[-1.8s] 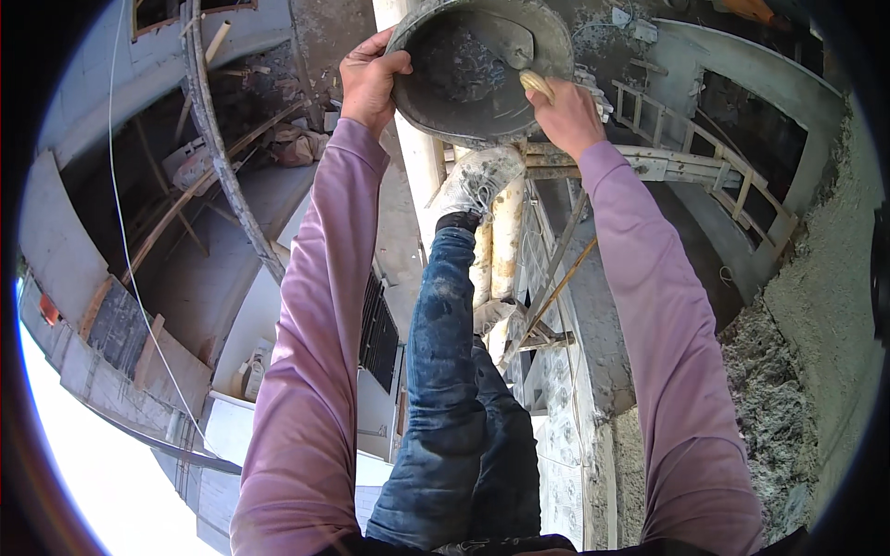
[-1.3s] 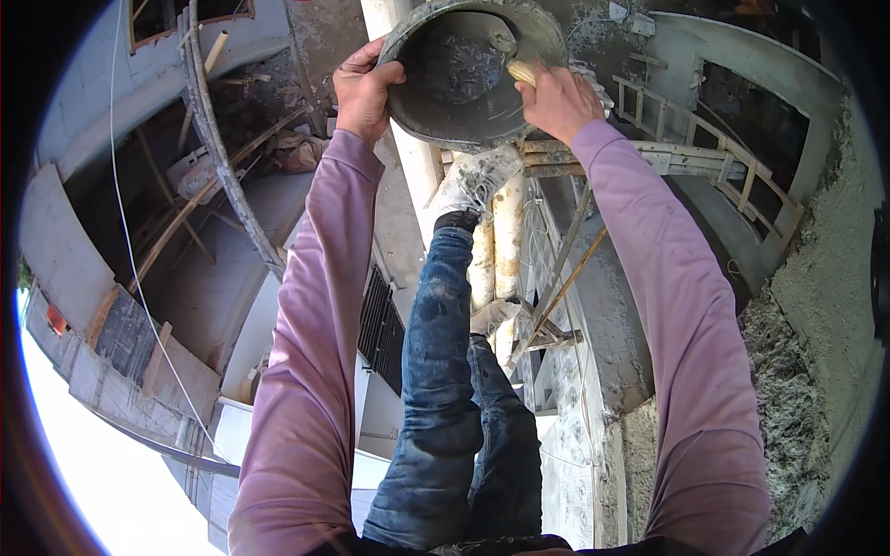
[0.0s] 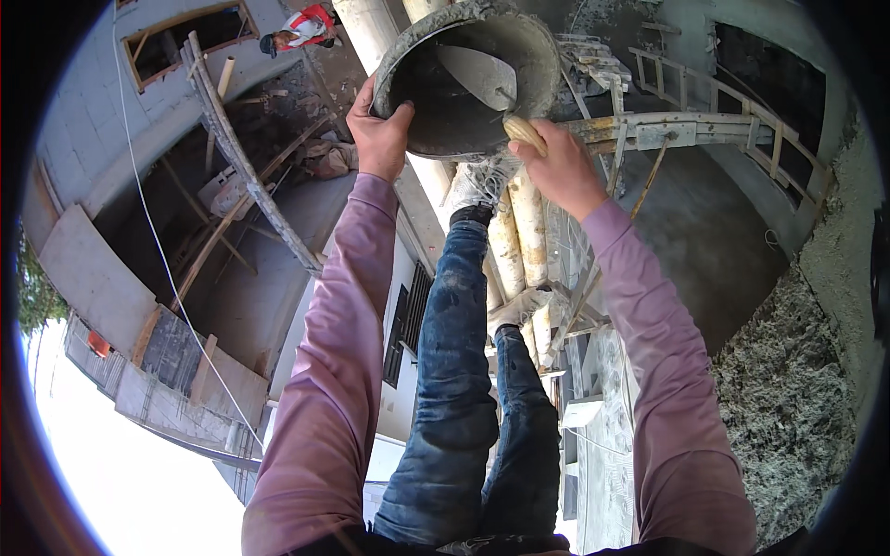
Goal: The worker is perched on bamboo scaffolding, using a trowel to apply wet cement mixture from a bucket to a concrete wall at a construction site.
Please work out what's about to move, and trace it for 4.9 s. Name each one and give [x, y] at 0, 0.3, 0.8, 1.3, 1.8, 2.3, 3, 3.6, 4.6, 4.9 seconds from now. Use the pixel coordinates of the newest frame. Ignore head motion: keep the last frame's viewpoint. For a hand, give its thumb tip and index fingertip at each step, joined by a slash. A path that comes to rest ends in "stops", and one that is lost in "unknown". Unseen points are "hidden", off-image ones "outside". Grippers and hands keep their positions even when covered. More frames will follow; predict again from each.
white mortar bucket with cement-coated rim: [466, 81] [504, 88] [640, 282] [665, 504] [655, 541] outside [639, 550] [637, 539] outside outside
wooden-handled trowel: [494, 92] [530, 102] [621, 260] [665, 463] [651, 506] [650, 539] [658, 530] [641, 510] [664, 521] [677, 518]
left hand: [406, 100]/[394, 65] [448, 104]/[437, 57] [565, 270]/[613, 208] [626, 523]/[682, 501] outside/[673, 554] outside outside outside/[651, 551] outside outside
right hand: [519, 128]/[515, 124] [562, 144]/[561, 115] [655, 303]/[667, 277] [655, 479]/[675, 468] [626, 510]/[635, 498] [648, 533]/[670, 527] [646, 528]/[657, 523] [628, 514]/[635, 506] [653, 523]/[668, 514] [668, 520]/[686, 510]

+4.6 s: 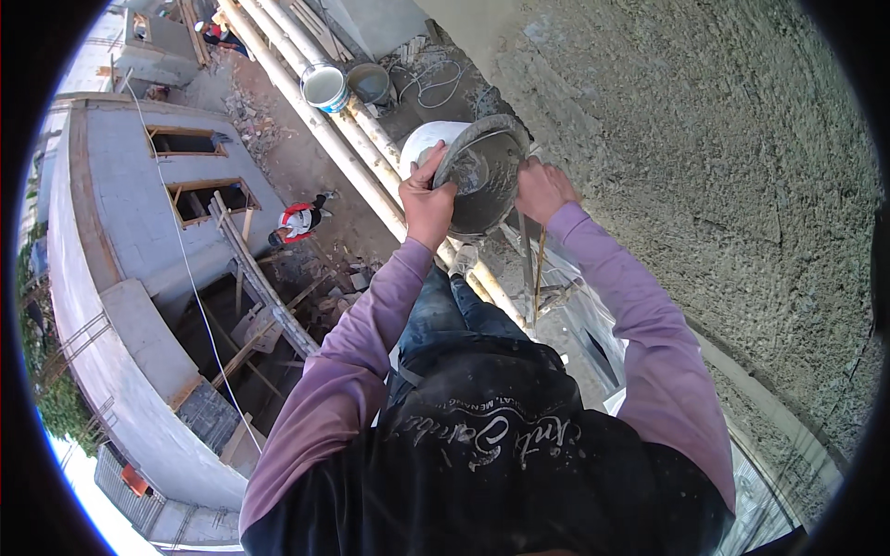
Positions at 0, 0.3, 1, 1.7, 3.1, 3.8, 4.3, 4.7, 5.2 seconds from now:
white mortar bucket with cement-coated rim: [469, 174] [438, 136] [440, 127] [404, 140] [438, 159] [438, 156] [440, 149] [420, 131] [390, 135]
wooden-handled trowel: [487, 170] [464, 147] [449, 159] [482, 119] [448, 181] [618, 129] [482, 150] [466, 163] [466, 116]
left hand: [449, 183]/[450, 146] [424, 152]/[425, 117] [412, 146]/[410, 111] [387, 155]/[373, 133] [401, 180]/[386, 143] [420, 171]/[408, 138] [437, 162]/[443, 124] [406, 144]/[414, 101] [352, 158]/[340, 124]
right hand: [515, 199]/[518, 186] [495, 171]/[500, 158] [467, 171]/[470, 163] [508, 108]/[515, 120] [473, 201]/[479, 185] [646, 162]/[654, 165] [513, 161]/[515, 149] [468, 170]/[466, 159] [512, 116]/[524, 120]

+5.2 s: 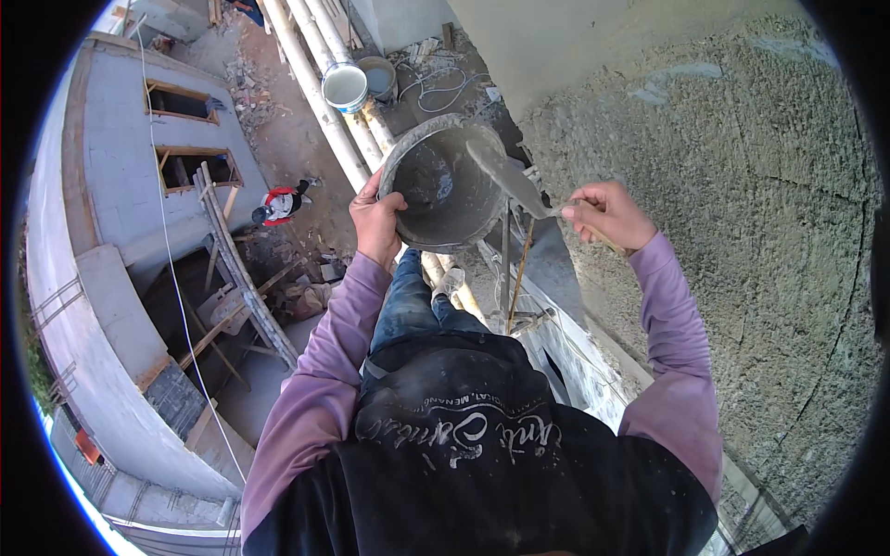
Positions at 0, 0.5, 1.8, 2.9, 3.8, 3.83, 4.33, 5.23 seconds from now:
white mortar bucket with cement-coated rim: [445, 183] [477, 222] [484, 270] [541, 291] [533, 300] [532, 294] [480, 270] [544, 278]
wooden-handled trowel: [526, 192] [571, 244] [525, 296] [543, 281] [507, 291] [508, 291] [631, 249] [542, 268]
left hand: [404, 198]/[396, 157] [463, 227]/[465, 191] [440, 285]/[434, 241] [512, 291]/[525, 247] [498, 302]/[521, 271] [493, 297]/[512, 261] [444, 273]/[440, 235] [519, 283]/[544, 256]
right hand: [567, 206]/[574, 209] [591, 269]/[599, 258] [556, 301]/[561, 298] [549, 300]/[553, 289] [510, 307]/[517, 301] [511, 307]/[519, 301] [635, 245]/[632, 257] [550, 278]/[550, 270]

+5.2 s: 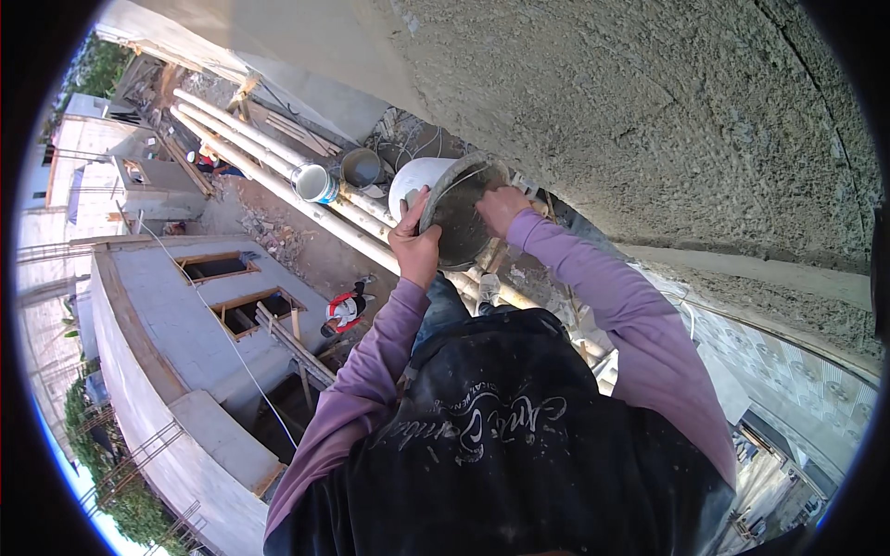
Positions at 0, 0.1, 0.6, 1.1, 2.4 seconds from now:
white mortar bucket with cement-coated rim: [451, 208] [448, 208] [412, 223] [362, 224] [399, 200]
wooden-handled trowel: [470, 208] [477, 213] [435, 235] [500, 131] [320, 179]
left hand: [432, 226]/[433, 191] [428, 227]/[432, 192] [378, 252]/[363, 225] [342, 239]/[333, 222] [390, 197]/[387, 186]
right hand: [493, 214]/[492, 208] [498, 222]/[498, 216] [471, 246]/[480, 235] [523, 140]/[527, 153] [335, 170]/[338, 166]

